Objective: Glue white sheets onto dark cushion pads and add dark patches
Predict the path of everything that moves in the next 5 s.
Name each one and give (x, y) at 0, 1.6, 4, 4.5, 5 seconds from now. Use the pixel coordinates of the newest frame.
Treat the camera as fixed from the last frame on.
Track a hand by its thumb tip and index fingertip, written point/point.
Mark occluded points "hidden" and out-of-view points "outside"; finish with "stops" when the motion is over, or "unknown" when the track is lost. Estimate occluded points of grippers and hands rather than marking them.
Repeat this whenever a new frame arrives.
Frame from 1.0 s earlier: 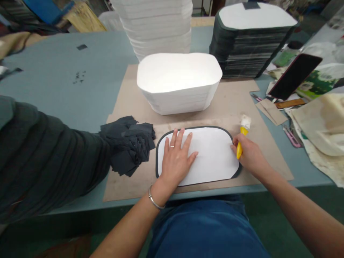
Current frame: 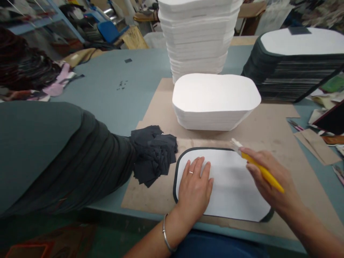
yellow-handled glue brush: (257, 166) (235, 190) hidden (98, 148) (270, 177)
dark green cushion pad: (30, 143) (30, 143) (11, 146) (87, 172) (213, 205)
left hand: (212, 178)/(210, 163) (138, 181)/(141, 183) outside (112, 255)/(131, 239) (149, 190)/(167, 185)
right hand: (244, 167)/(239, 156) (222, 190)/(219, 184) unknown

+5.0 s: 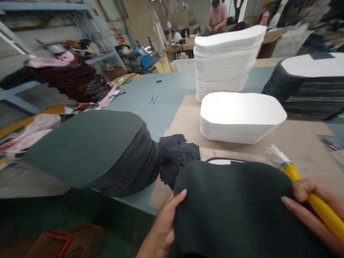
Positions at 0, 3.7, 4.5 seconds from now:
yellow-handled glue brush: (306, 191) outside (220, 72)
dark green cushion pad: (242, 214) (248, 182) (248, 182)
left hand: (182, 187)/(194, 187) (251, 141)/(252, 125) (253, 139)/(252, 122)
right hand: (290, 209)/(300, 204) (291, 88)/(284, 93) (211, 76)/(214, 76)

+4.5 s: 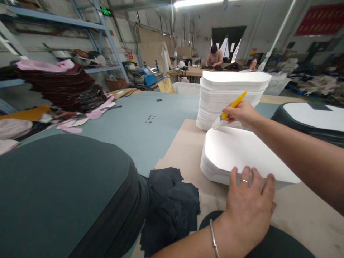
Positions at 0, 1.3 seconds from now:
yellow-handled glue brush: (230, 109) (305, 157)
left hand: (275, 200)/(271, 175) (253, 130)/(248, 144)
right hand: (219, 111)/(223, 112) (282, 162)/(280, 164)

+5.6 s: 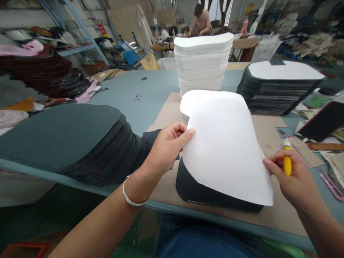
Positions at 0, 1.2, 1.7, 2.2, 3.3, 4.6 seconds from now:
yellow-handled glue brush: (288, 157) (272, 177) (271, 175) (275, 174) (270, 175) (268, 177)
white rounded sheet: (226, 150) (219, 181) (221, 181) (222, 178) (216, 177) (221, 179)
left hand: (195, 131)/(188, 136) (183, 168)/(179, 176) (182, 169)/(180, 175) (184, 170)/(181, 175) (183, 168)/(179, 174) (194, 167)/(191, 158)
right hand: (265, 162)/(274, 159) (254, 181)/(260, 181) (254, 182)/(262, 181) (260, 183)/(267, 179) (256, 179)/(260, 179) (254, 184)/(256, 183)

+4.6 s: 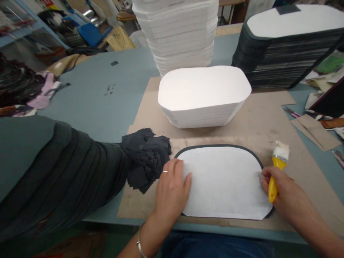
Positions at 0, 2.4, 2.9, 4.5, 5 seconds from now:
yellow-handled glue brush: (277, 171) (232, 191) (242, 183) (255, 160) (48, 182)
white rounded sheet: (223, 181) (216, 186) stops
small dark fabric patch: hidden (136, 189) (213, 189) (213, 166) (213, 166)
dark green cushion pad: (19, 150) (19, 150) (19, 150) outside outside
left hand: (188, 173)/(184, 162) (140, 192)/(145, 195) (206, 184)/(202, 173) outside outside/(18, 252)
right hand: (260, 180)/(262, 178) (211, 199)/(210, 186) (222, 189)/(229, 187) (230, 174)/(238, 168) (2, 217)/(40, 202)

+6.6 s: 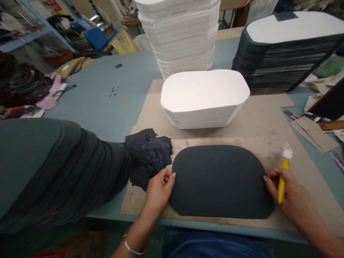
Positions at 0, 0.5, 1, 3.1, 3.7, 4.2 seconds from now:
yellow-handled glue brush: (284, 173) (287, 178) hidden (181, 88) (273, 40) outside
left hand: (176, 173)/(172, 182) (171, 177)/(169, 168) (209, 130)/(209, 116) (186, 58)/(190, 89) (204, 96)/(201, 99) unknown
right hand: (264, 179)/(271, 177) (263, 187)/(272, 184) unknown

